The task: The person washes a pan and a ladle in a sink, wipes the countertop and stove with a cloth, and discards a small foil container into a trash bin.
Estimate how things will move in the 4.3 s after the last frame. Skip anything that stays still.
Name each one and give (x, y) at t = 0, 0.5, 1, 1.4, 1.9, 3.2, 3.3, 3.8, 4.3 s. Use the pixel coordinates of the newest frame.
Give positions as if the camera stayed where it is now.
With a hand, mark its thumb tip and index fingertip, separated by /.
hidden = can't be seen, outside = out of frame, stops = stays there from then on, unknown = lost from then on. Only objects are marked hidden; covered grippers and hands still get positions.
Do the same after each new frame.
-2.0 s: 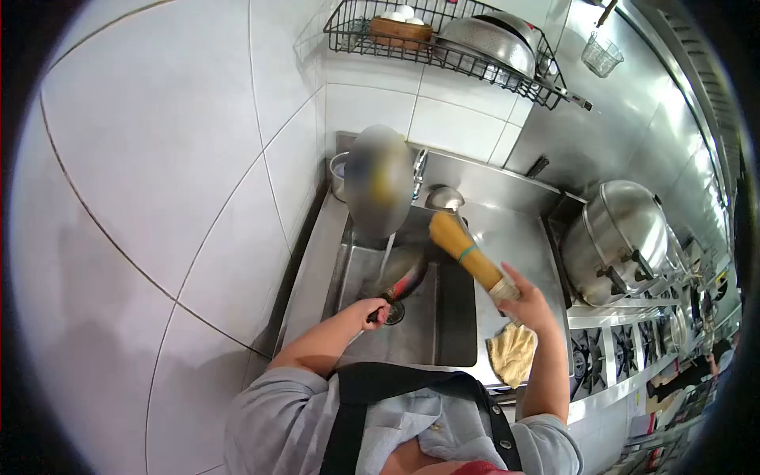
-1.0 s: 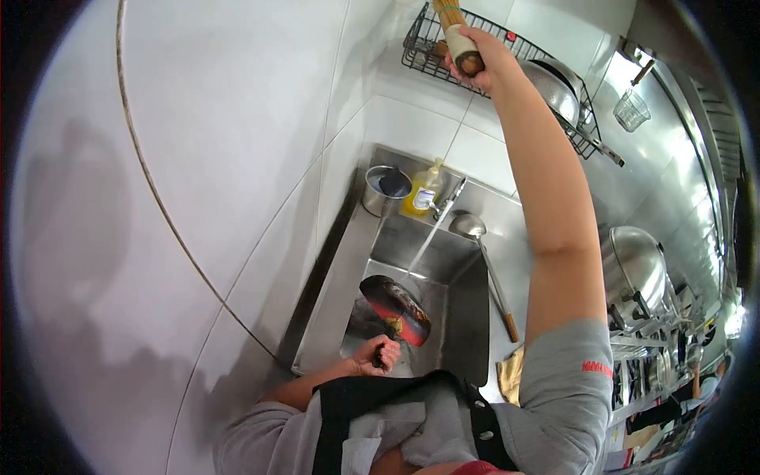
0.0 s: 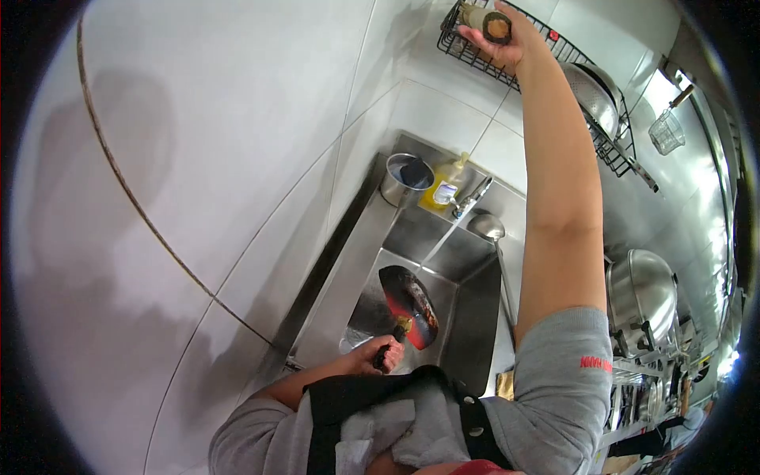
bamboo scrubbing brush: (483, 21) hidden hidden hidden (467, 23) (467, 23) (467, 23) (467, 23) hidden
red and black frying pan: (408, 306) (412, 305) (415, 303) (418, 301) (472, 316) (585, 409) (593, 416) (585, 407) (587, 412)
long metal ladle with wooden handle: (500, 261) (500, 261) (500, 261) (500, 261) (500, 261) (607, 439) (606, 447) (583, 446) (580, 435)

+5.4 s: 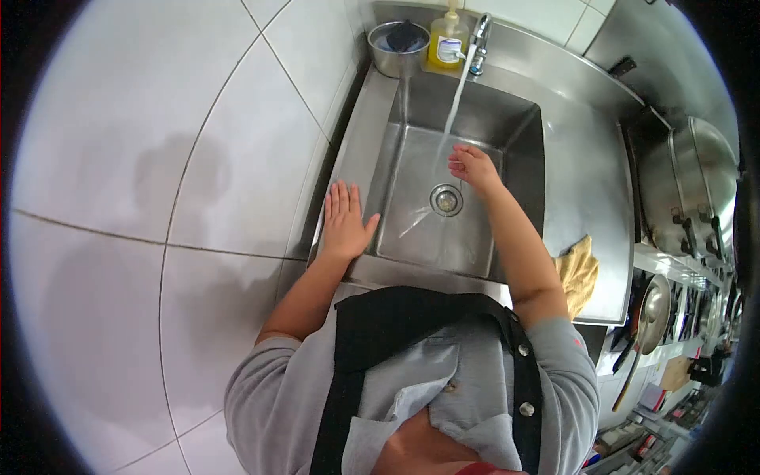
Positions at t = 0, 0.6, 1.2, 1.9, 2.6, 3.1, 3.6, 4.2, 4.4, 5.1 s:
yellow cloth: (577, 274) (577, 274) (577, 274) (591, 219) (616, 250) (548, 113) (602, 119) (503, 77) (573, 38) (579, 74)
left hand: (374, 214)/(351, 184) (398, 97)/(381, 74) (436, 140)/(434, 129) (394, 138)/(404, 120) (387, 132)/(402, 120) (390, 129)/(403, 120) (388, 128)/(403, 112) (388, 127)/(401, 115) stops
right hand: (459, 150)/(453, 149) (441, 115)/(438, 115) (483, 231)/(478, 218) (575, 220)/(600, 216) (603, 251)/(622, 245) (549, 123)/(556, 110) (591, 109)/(603, 116) (520, 76)/(511, 67) (567, 51)/(569, 40) (581, 88)/(571, 71)

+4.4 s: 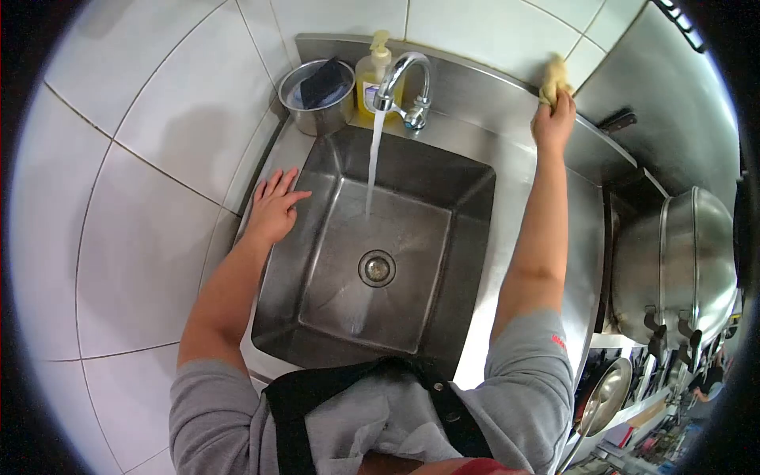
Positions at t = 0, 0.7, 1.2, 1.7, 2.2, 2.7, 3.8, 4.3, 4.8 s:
yellow cloth: (555, 82) (556, 129) (534, 274) (513, 349) stops
round metal sink strainer: (376, 268) (376, 268) (376, 268) (376, 268) (375, 267) (373, 285) outside outside outside
left hand: (289, 208)/(305, 194) (291, 209)/(307, 197) (288, 208)/(301, 177) (287, 210)/(302, 182) (289, 207)/(305, 178) (288, 209)/(305, 179) (380, 392)/(380, 381) (398, 412)/(392, 400) (413, 392)/(399, 387)
right hand: (542, 101)/(548, 86) (556, 149)/(546, 125) (524, 308)/(531, 285) (391, 283)/(394, 275) (392, 260)/(395, 253) (391, 295)/(392, 291) outside outside outside

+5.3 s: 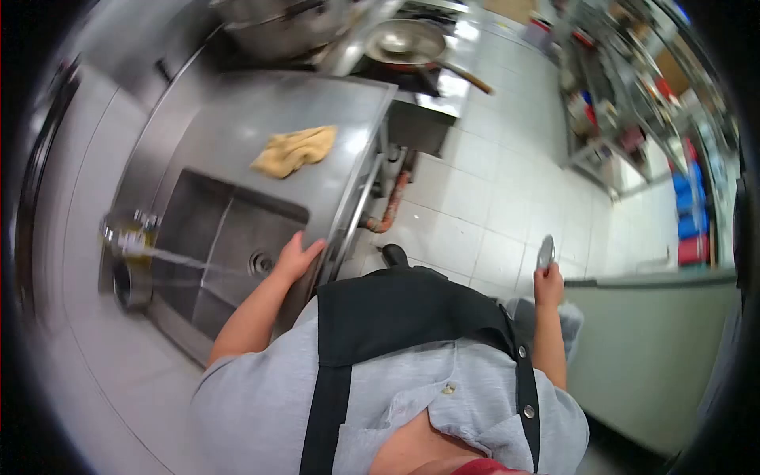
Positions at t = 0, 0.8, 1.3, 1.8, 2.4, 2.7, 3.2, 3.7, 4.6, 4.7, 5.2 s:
yellow cloth: (294, 151) (294, 151) (294, 151) (235, 212) (187, 272) (175, 295) (272, 326) (186, 306) (312, 236) (298, 225) (228, 197)
round metal sink strainer: (546, 253) (269, 253) (257, 265) stops
left hand: (322, 242)/(305, 231) (233, 347)/(208, 353) (187, 319)/(168, 323) (178, 268)/(166, 260) (180, 324)/(169, 322) stops
right hand: (539, 271)/(544, 274) (277, 248)/(280, 243) (231, 234)/(215, 223) (235, 211)/(221, 204) (171, 269)/(175, 270) (177, 305)/(179, 304) (228, 315)/(238, 333) (180, 315)/(189, 315) (305, 235)/(306, 232) (292, 215)/(289, 219) (238, 207)/(226, 203)

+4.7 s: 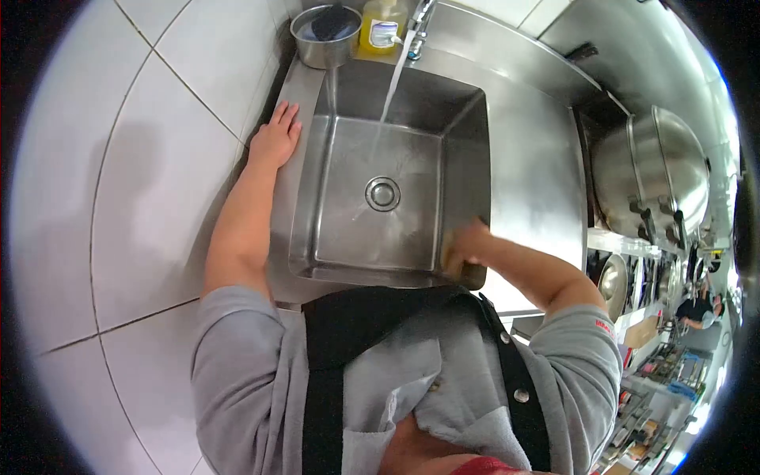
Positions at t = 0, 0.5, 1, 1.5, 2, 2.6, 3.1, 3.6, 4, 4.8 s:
yellow cloth: (451, 253) (446, 138) (391, 236) (368, 112) (387, 131) (375, 127) (374, 125) (377, 117) (368, 91) (382, 116)
left hand: (297, 124)/(294, 107) (299, 124)/(296, 105) (304, 118)/(293, 98) (365, 123)/(355, 104) (379, 103)/(373, 106) (389, 92)/(381, 92) (378, 90)/(373, 89) (386, 90)/(379, 83) (371, 53)/(372, 59) (381, 113)/(389, 118)
right hand: (467, 256)/(458, 247) (440, 156)/(441, 139) (382, 216)/(384, 215) (370, 105)/(369, 104) (391, 117)/(389, 116) (387, 111)/(382, 99) (394, 129)/(394, 125) (387, 84)/(388, 78) (381, 125)/(382, 117) (374, 109)/(382, 116)

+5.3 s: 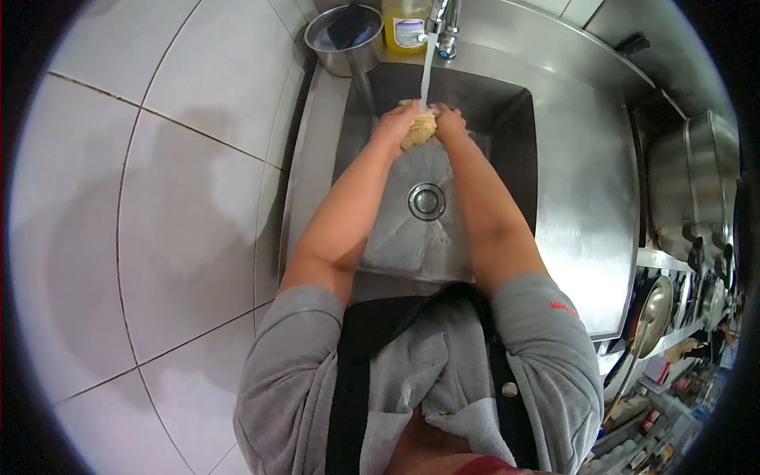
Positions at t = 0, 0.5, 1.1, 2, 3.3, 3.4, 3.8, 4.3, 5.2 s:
yellow cloth: (419, 128) (414, 120) (433, 153) (458, 168) (443, 183) (447, 194) (430, 217) (527, 299) outside
chrome tap handle: (435, 42) (435, 42) (435, 42) (435, 42) (435, 39) (441, 37) (451, 43) (451, 43) hidden
left hand: (415, 103)/(420, 109) (410, 81)/(413, 82) (415, 107)/(437, 121) (455, 166)/(470, 175) (452, 201)/(446, 196) (456, 212)/(449, 208) (426, 203)/(445, 222) (486, 293)/(487, 282) (589, 471)/(602, 470)
right hand: (426, 117)/(428, 103) (399, 151)/(396, 136) (423, 134)/(429, 125) (462, 155)/(460, 146) (422, 44)/(437, 39) (429, 26)/(440, 33) (447, 214)/(450, 200) (552, 328)/(555, 300) outside

